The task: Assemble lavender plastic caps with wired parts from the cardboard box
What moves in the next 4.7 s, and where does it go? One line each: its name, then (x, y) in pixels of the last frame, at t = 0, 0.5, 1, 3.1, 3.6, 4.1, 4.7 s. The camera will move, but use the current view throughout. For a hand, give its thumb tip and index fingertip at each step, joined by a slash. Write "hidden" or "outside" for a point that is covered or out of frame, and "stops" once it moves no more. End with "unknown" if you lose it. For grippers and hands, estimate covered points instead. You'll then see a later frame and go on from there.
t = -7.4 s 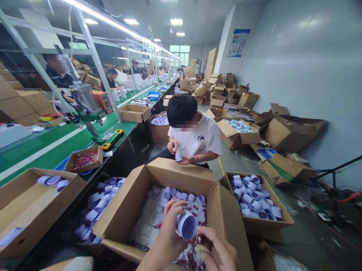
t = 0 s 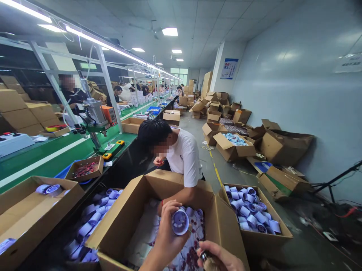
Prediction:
lavender plastic cap: (180, 222) (181, 224) (191, 236) hidden hidden hidden hidden
left hand: (185, 224)/(181, 212) (188, 225)/(179, 214) (193, 235)/(187, 220) unknown

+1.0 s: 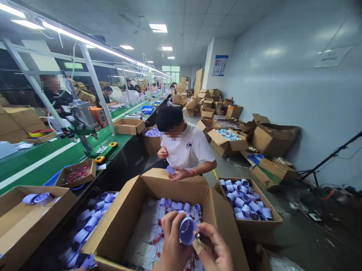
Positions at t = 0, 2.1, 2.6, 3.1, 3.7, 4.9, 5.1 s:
lavender plastic cap: hidden hidden hidden hidden hidden (174, 234) (165, 230)

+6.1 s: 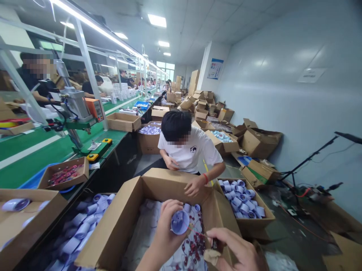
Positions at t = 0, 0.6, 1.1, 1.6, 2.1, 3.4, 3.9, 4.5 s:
lavender plastic cap: (179, 222) (187, 225) (196, 232) (194, 230) (193, 226) (212, 239) (253, 196) hidden
left hand: (186, 224)/(184, 211) (190, 225)/(189, 213) (193, 234)/(200, 216) (194, 230)/(197, 219) (192, 230)/(201, 218) (211, 245)/(215, 237) (183, 247)/(183, 239) (169, 212)/(170, 206)

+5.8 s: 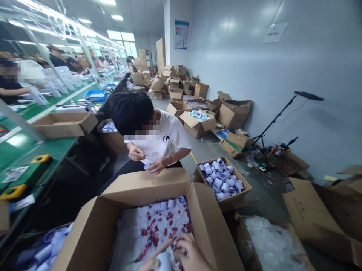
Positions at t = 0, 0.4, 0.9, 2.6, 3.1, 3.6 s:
lavender plastic cap: (163, 262) outside outside (164, 270) outside outside
red wired part: (175, 245) (181, 248) (198, 241) outside outside hidden
left hand: (159, 262)/(173, 243) outside/(178, 259) outside outside/(150, 253) outside/(176, 262) outside/(184, 266)
right hand: (174, 250)/(174, 253) (180, 256)/(173, 247) (196, 245)/(192, 242) outside outside outside

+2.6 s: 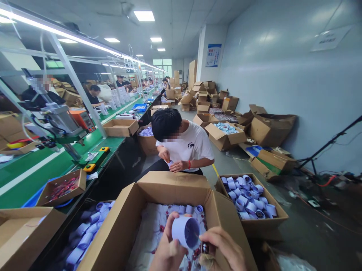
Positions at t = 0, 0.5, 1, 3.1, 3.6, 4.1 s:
lavender plastic cap: (186, 232) (189, 243) (194, 245) hidden hidden hidden
left hand: (176, 244)/(176, 219) (194, 262)/(195, 230) (196, 263)/(201, 230) (147, 253)/(145, 256) unknown
right hand: (202, 257)/(198, 242) (208, 254)/(198, 244) (206, 247)/(193, 245) (202, 232)/(199, 233) (185, 239)/(180, 236) (187, 237)/(182, 235)

